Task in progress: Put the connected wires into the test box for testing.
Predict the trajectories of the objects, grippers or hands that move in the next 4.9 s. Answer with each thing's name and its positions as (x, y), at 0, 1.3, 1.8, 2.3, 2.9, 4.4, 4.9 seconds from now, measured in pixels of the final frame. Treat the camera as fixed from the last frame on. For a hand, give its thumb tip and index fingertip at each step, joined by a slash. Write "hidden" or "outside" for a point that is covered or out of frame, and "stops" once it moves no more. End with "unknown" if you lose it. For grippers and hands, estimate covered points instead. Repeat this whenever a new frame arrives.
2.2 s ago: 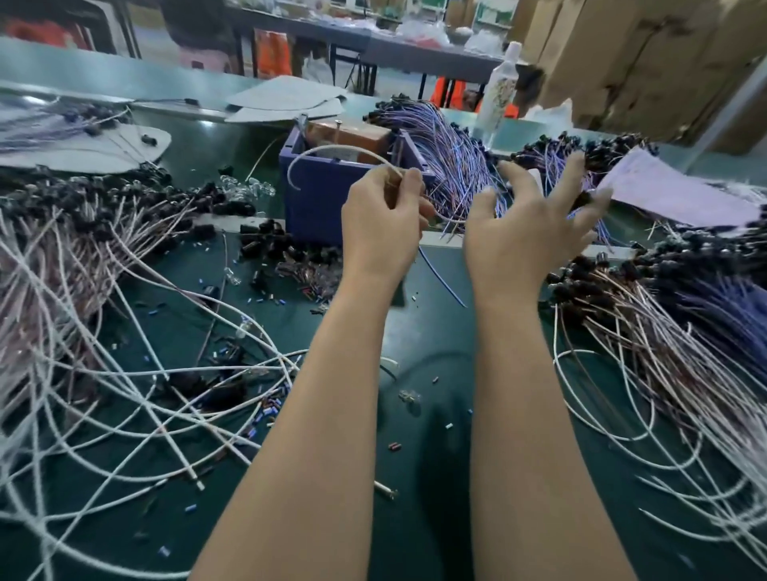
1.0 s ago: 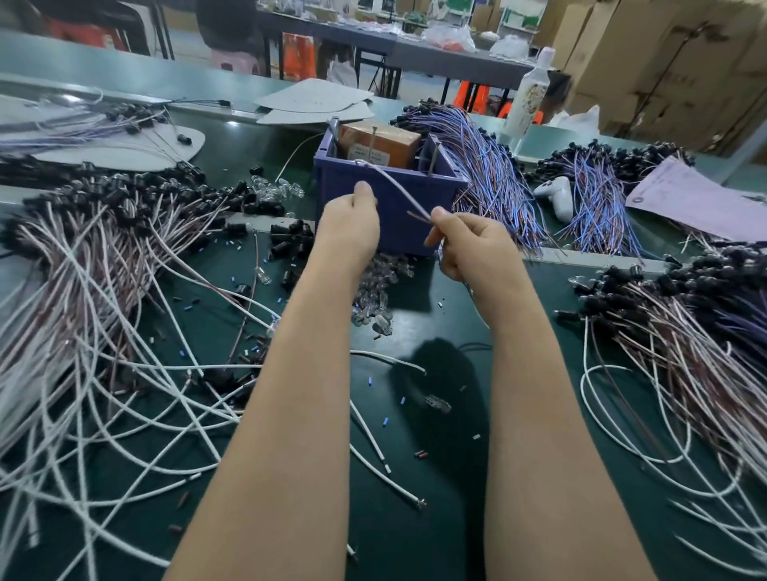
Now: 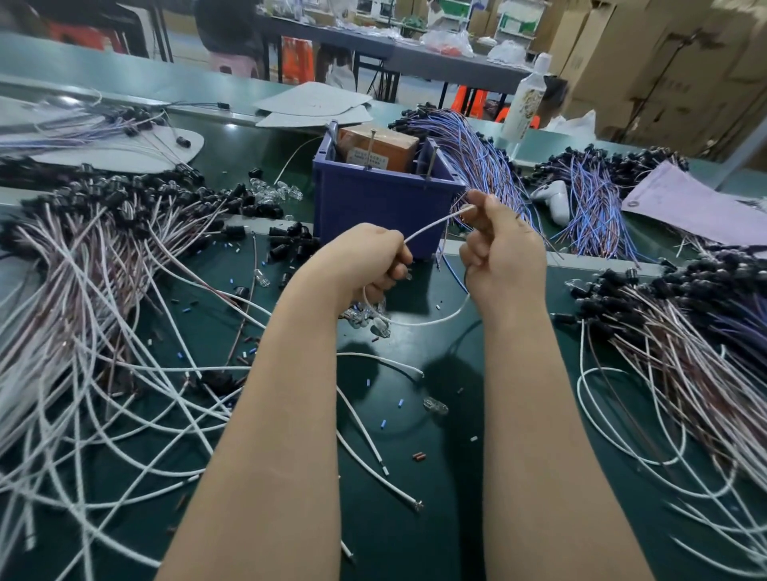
white and brown wire with bulb socket: (422, 321) (425, 344) (363, 266) (373, 250) (372, 271) (378, 245) (376, 301)
left hand: (392, 255)/(406, 259) (411, 232)/(424, 249) (327, 184)/(342, 192) (314, 86)/(335, 94) (297, 134)/(296, 121) (257, 106)/(258, 101) (358, 203)/(367, 210)
right hand: (480, 201)/(466, 198) (453, 214)/(442, 219) (481, 213)/(469, 211) (387, 229)/(368, 229) (398, 282)/(381, 289) (427, 217)/(415, 237) (406, 241)/(386, 263)

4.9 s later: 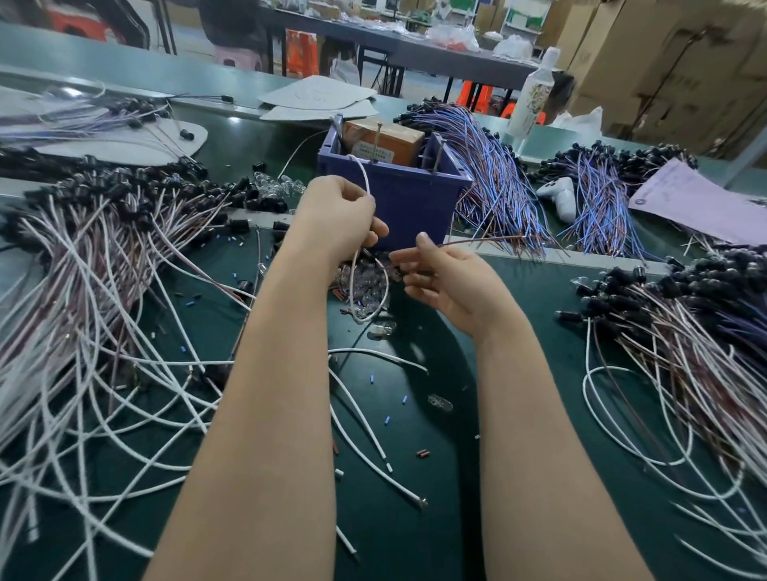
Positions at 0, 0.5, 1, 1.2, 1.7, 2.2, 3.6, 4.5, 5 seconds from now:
white and brown wire with bulb socket: (381, 297) (407, 301) (400, 300) (397, 297) (397, 299) (396, 300) (395, 305) (384, 271) (639, 318)
left hand: (364, 197)/(373, 204) (392, 229)/(401, 243) (380, 208)/(391, 220) (383, 195)/(392, 224) (376, 209)/(396, 211) (377, 220)/(396, 222) (364, 216)/(390, 217) (387, 209)/(393, 239) unknown
right hand: (412, 236)/(392, 259) (433, 216)/(406, 235) (430, 223)/(408, 242) (431, 222)/(427, 214) (438, 219)/(451, 187) (436, 218)/(438, 189) (432, 216)/(421, 205) (458, 182)/(402, 226) unknown

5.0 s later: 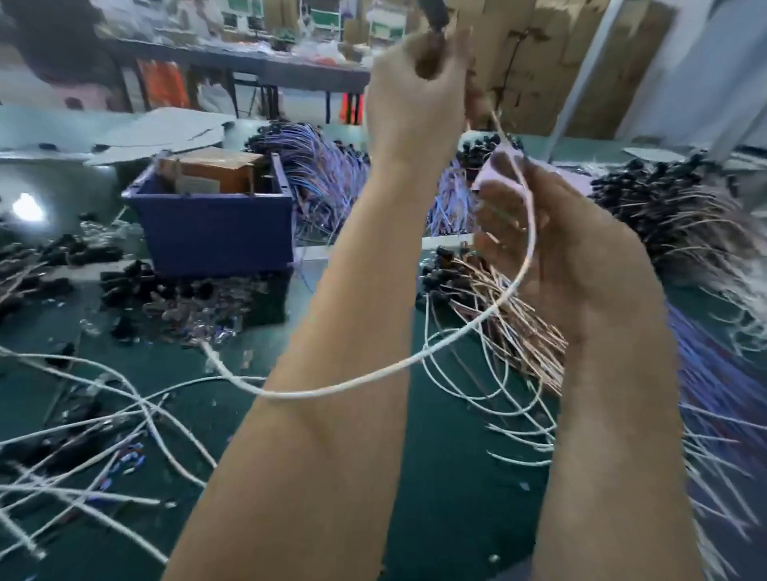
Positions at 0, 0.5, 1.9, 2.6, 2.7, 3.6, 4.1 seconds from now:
white and brown wire with bulb socket: (429, 288) (662, 278) hidden hidden hidden hidden hidden
white and brown wire with bulb socket: hidden hidden hidden (281, 205) (298, 220) (262, 215) (243, 224)

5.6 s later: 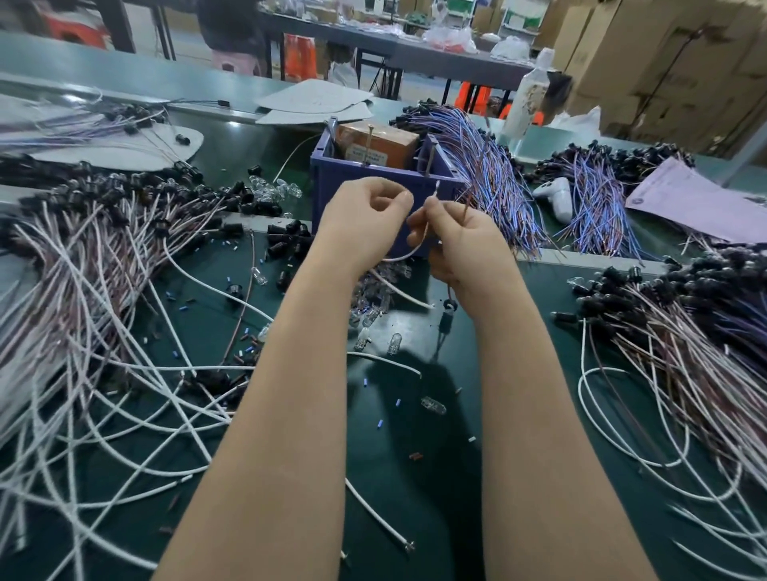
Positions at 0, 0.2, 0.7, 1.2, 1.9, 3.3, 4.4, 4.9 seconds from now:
white and brown wire with bulb socket: (405, 291) (409, 290) (437, 413) (447, 433) (451, 450) (423, 336) (390, 336) (406, 323)
left hand: (409, 191)/(413, 196) (416, 198)/(420, 203) (380, 176)/(390, 173) (400, 177)/(417, 211) (308, 161)/(340, 181) (334, 200)/(349, 189) (355, 197)/(364, 202) (355, 201)/(365, 199)
right hand: (427, 201)/(412, 225) (401, 217)/(396, 244) (396, 248)/(391, 281) (393, 271)/(396, 300) (394, 273)/(405, 306) (470, 158)/(441, 164) (447, 207)/(448, 200) (441, 197)/(437, 186)

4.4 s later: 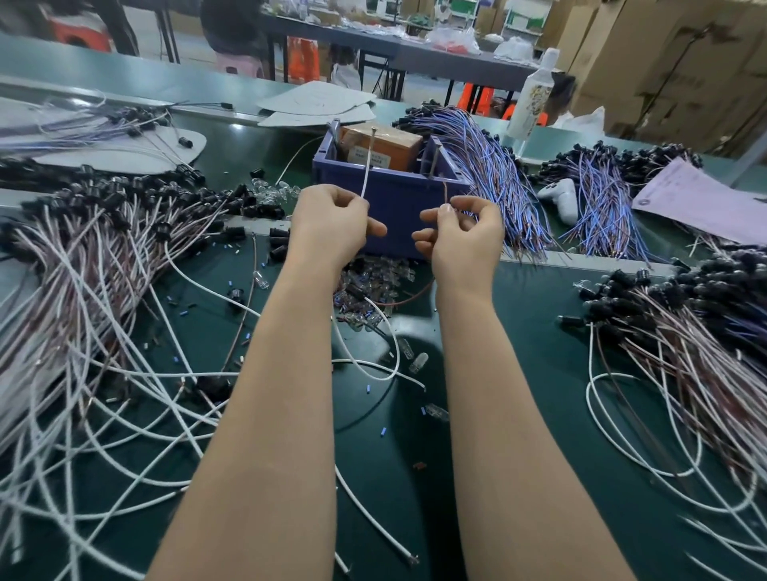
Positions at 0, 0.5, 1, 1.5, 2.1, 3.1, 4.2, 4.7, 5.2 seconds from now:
white and brown wire with bulb socket: (393, 341) (409, 327) (410, 327) (401, 364) (387, 360) outside hidden hidden hidden
white and brown wire with bulb socket: hidden hidden hidden hidden hidden hidden (215, 155) (494, 219) (443, 222)
left hand: (357, 201)/(366, 205) (357, 204)/(368, 203) (357, 200)/(365, 202) (370, 294)/(367, 307) (393, 238)/(385, 275) (725, 319)/(746, 326) (147, 160)/(173, 167) (458, 203)/(473, 235) (431, 211)/(441, 236)
right hand: (450, 210)/(451, 203) (444, 200)/(440, 189) (448, 189)/(439, 189) (375, 314)/(394, 318) (398, 253)/(396, 246) outside (219, 170)/(206, 168) (535, 164)/(542, 153) (450, 203)/(439, 212)

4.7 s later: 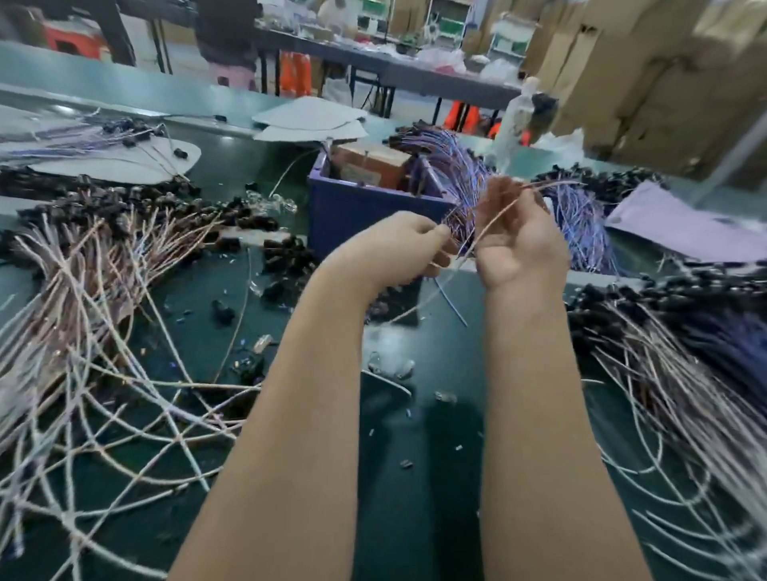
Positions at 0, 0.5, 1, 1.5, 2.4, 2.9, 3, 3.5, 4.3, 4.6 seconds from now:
white and brown wire with bulb socket: (477, 237) (430, 239) (429, 234) (516, 255) (553, 261) (533, 270) (523, 279) (418, 276) (380, 343) (381, 342)
left hand: (444, 222)/(458, 251) (419, 228)/(429, 252) (403, 225)/(409, 253) (411, 232)/(416, 261) (403, 230)/(392, 272) (446, 228)/(455, 239) (431, 226)/(444, 235) (348, 182)/(370, 202) (359, 207)/(368, 218) (352, 207)/(363, 218)
right hand: (514, 189)/(520, 179) (437, 222)/(427, 230) (488, 213)/(463, 229) (444, 230)/(436, 241) (476, 237)/(476, 241) (442, 222)/(442, 227) (435, 227)/(433, 230) (436, 175)/(421, 183) (413, 249)/(409, 243) (415, 250)/(410, 238)

